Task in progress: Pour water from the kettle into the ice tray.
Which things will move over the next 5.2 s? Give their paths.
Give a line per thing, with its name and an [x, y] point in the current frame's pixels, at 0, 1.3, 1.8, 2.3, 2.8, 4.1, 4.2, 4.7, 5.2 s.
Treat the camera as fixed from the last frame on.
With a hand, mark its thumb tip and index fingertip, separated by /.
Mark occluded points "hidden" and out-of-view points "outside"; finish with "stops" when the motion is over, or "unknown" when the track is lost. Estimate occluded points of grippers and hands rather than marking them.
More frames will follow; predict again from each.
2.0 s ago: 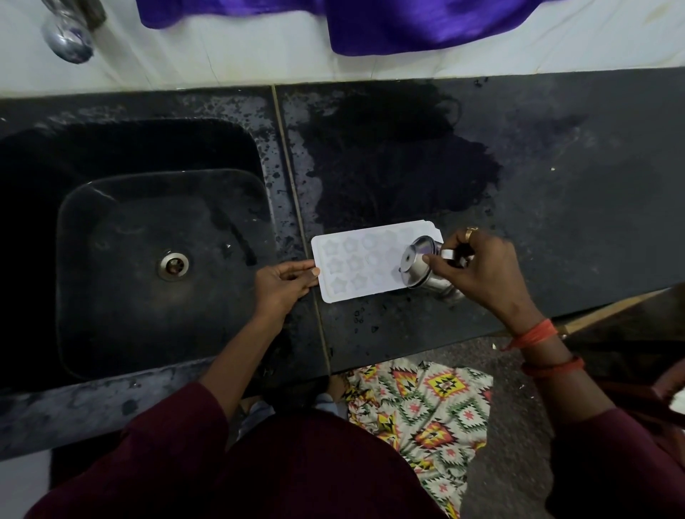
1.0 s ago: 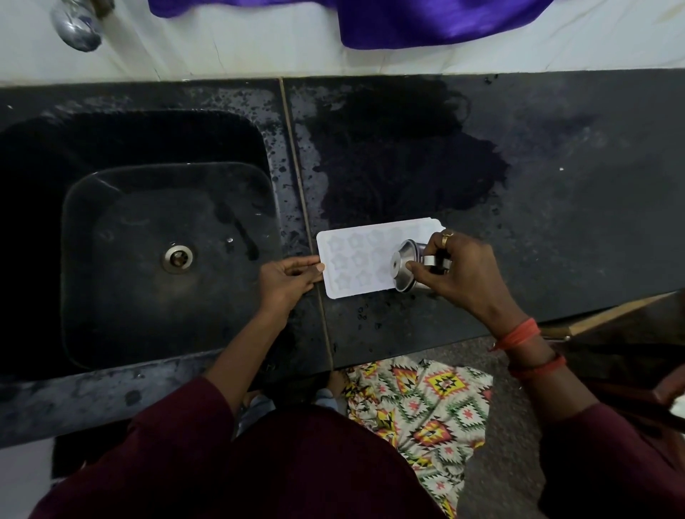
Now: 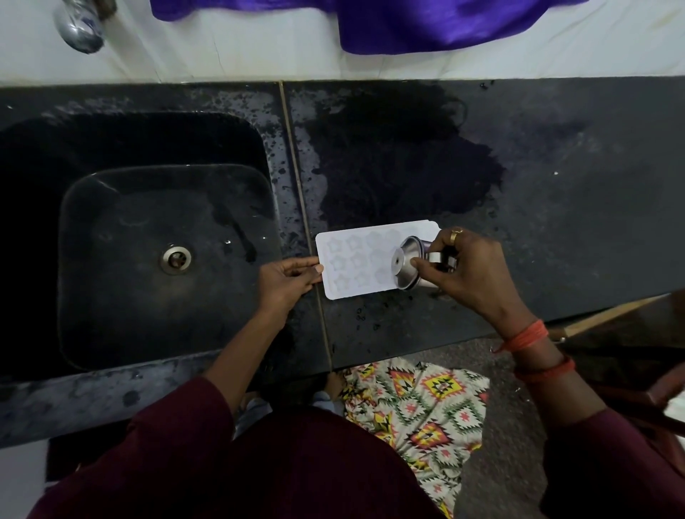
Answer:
small steel kettle: [417, 264] [412, 246] [411, 246] [411, 247] [408, 247] [405, 229] stops
right hand: [417, 262]/[435, 262] [407, 245]/[424, 242] [407, 244]/[423, 242] [405, 246]/[423, 243] [406, 242]/[424, 243] [400, 228]/[418, 227] stops

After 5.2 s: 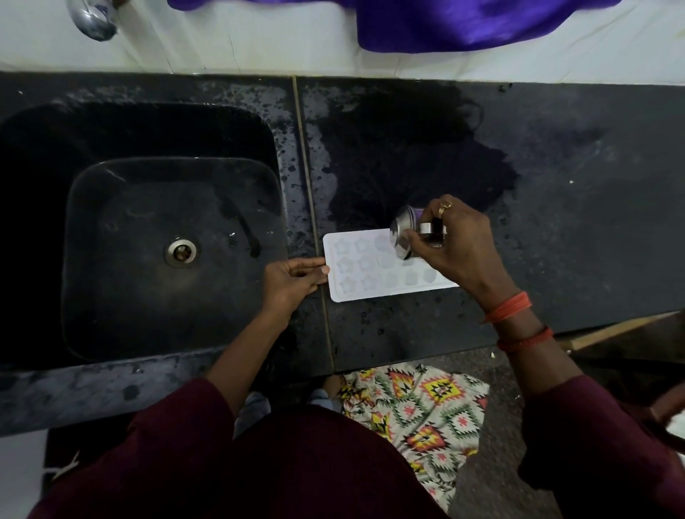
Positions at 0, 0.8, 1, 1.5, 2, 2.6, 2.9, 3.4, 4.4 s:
small steel kettle: [415, 232] [406, 232] [400, 234] [395, 232] [394, 231] [393, 231] [395, 234] [400, 254] [397, 255]
right hand: [408, 230]/[428, 232] [402, 230]/[421, 230] [393, 234]/[411, 234] [386, 232]/[403, 230] [386, 232]/[402, 231] [385, 235]/[400, 232] [385, 236]/[405, 233] [391, 252]/[411, 256] [386, 259]/[405, 257]

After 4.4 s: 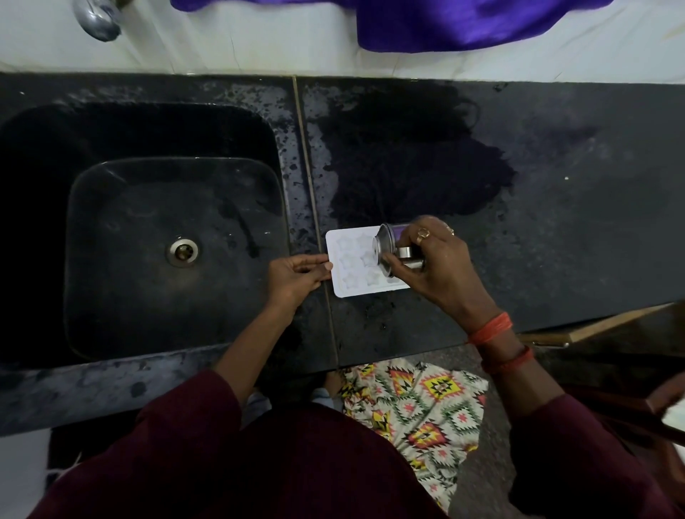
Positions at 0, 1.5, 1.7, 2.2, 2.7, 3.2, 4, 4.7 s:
small steel kettle: [400, 249] [408, 268] [407, 268] [408, 267] [408, 266] [410, 269] [386, 265] [382, 266]
right hand: [389, 253]/[408, 252] [390, 275]/[408, 274] [388, 277]/[404, 275] [386, 278]/[402, 276] [386, 279]/[403, 277] [403, 268]/[421, 272] [366, 286]/[378, 280] [361, 291]/[372, 281]

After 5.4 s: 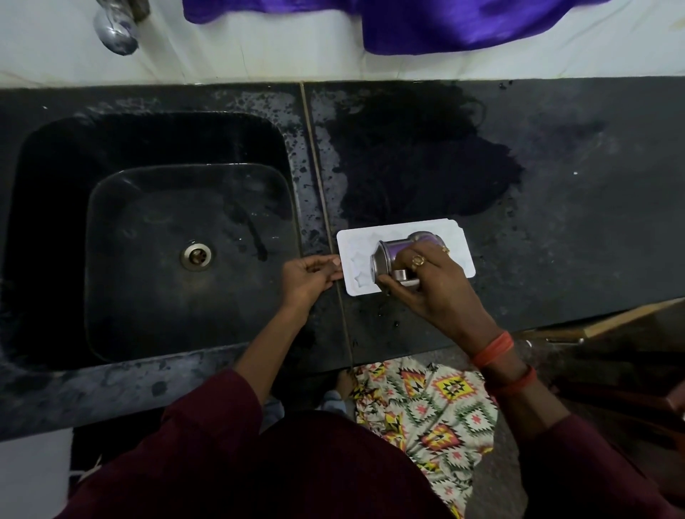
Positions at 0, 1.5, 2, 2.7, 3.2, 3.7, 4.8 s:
small steel kettle: [402, 259] [386, 232] [384, 230] [384, 217] [380, 214] [381, 215] [375, 189]
right hand: [385, 273]/[401, 271] [373, 264]/[385, 260] [373, 263]/[384, 258] [372, 246]/[385, 243] [372, 247]/[379, 241] [372, 249]/[377, 246] [395, 185]/[399, 186]

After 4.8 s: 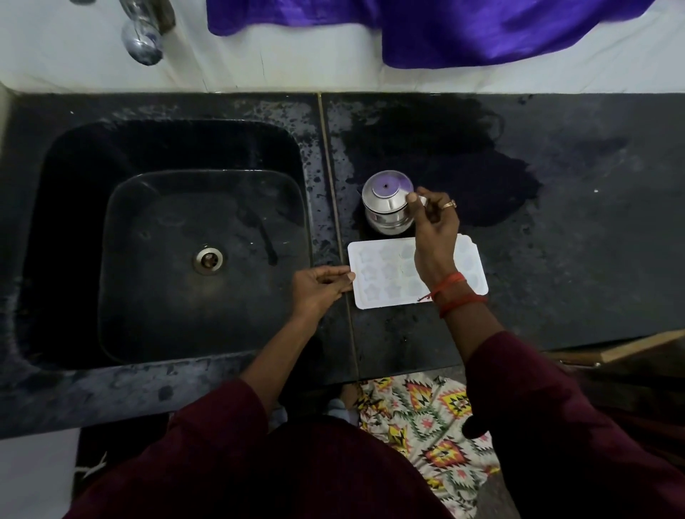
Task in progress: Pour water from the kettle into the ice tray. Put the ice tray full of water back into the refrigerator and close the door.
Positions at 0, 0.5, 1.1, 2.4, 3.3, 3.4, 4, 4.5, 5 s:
white plastic ice tray: [415, 272] [416, 272] [414, 271] [444, 288] [493, 338] [496, 346] [526, 466] outside outside
left hand: [352, 276]/[348, 273] [352, 276]/[348, 273] [357, 263]/[350, 264] [392, 259]/[376, 261] [458, 287]/[443, 280] [466, 293]/[450, 285] [527, 399]/[511, 379] outside outside
right hand: [409, 200]/[413, 200] [424, 202]/[420, 206] [490, 252]/[485, 247] [515, 293]/[515, 286] [568, 378]/[559, 370] [571, 392]/[562, 384] outside outside outside

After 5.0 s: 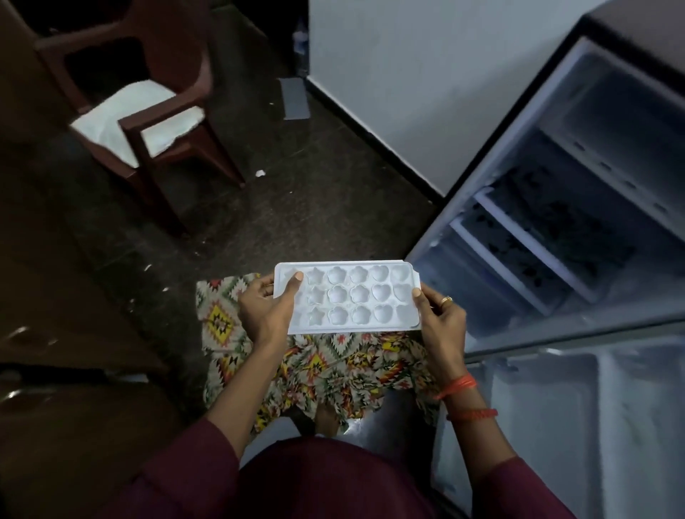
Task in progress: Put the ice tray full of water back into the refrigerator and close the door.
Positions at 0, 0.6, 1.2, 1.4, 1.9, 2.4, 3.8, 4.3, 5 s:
white plastic ice tray: [348, 296] [438, 262] [524, 226] [562, 217] [629, 192] [652, 179] hidden hidden [661, 153]
left hand: [297, 273]/[280, 279] [407, 219]/[393, 219] [501, 176]/[486, 174] [540, 165]/[523, 163] [610, 138]/[589, 142] [628, 124]/[610, 131] unknown
right hand: [416, 290]/[417, 284] [501, 287]/[503, 288] [589, 263]/[589, 269] [630, 257]/[627, 263] outside outside unknown

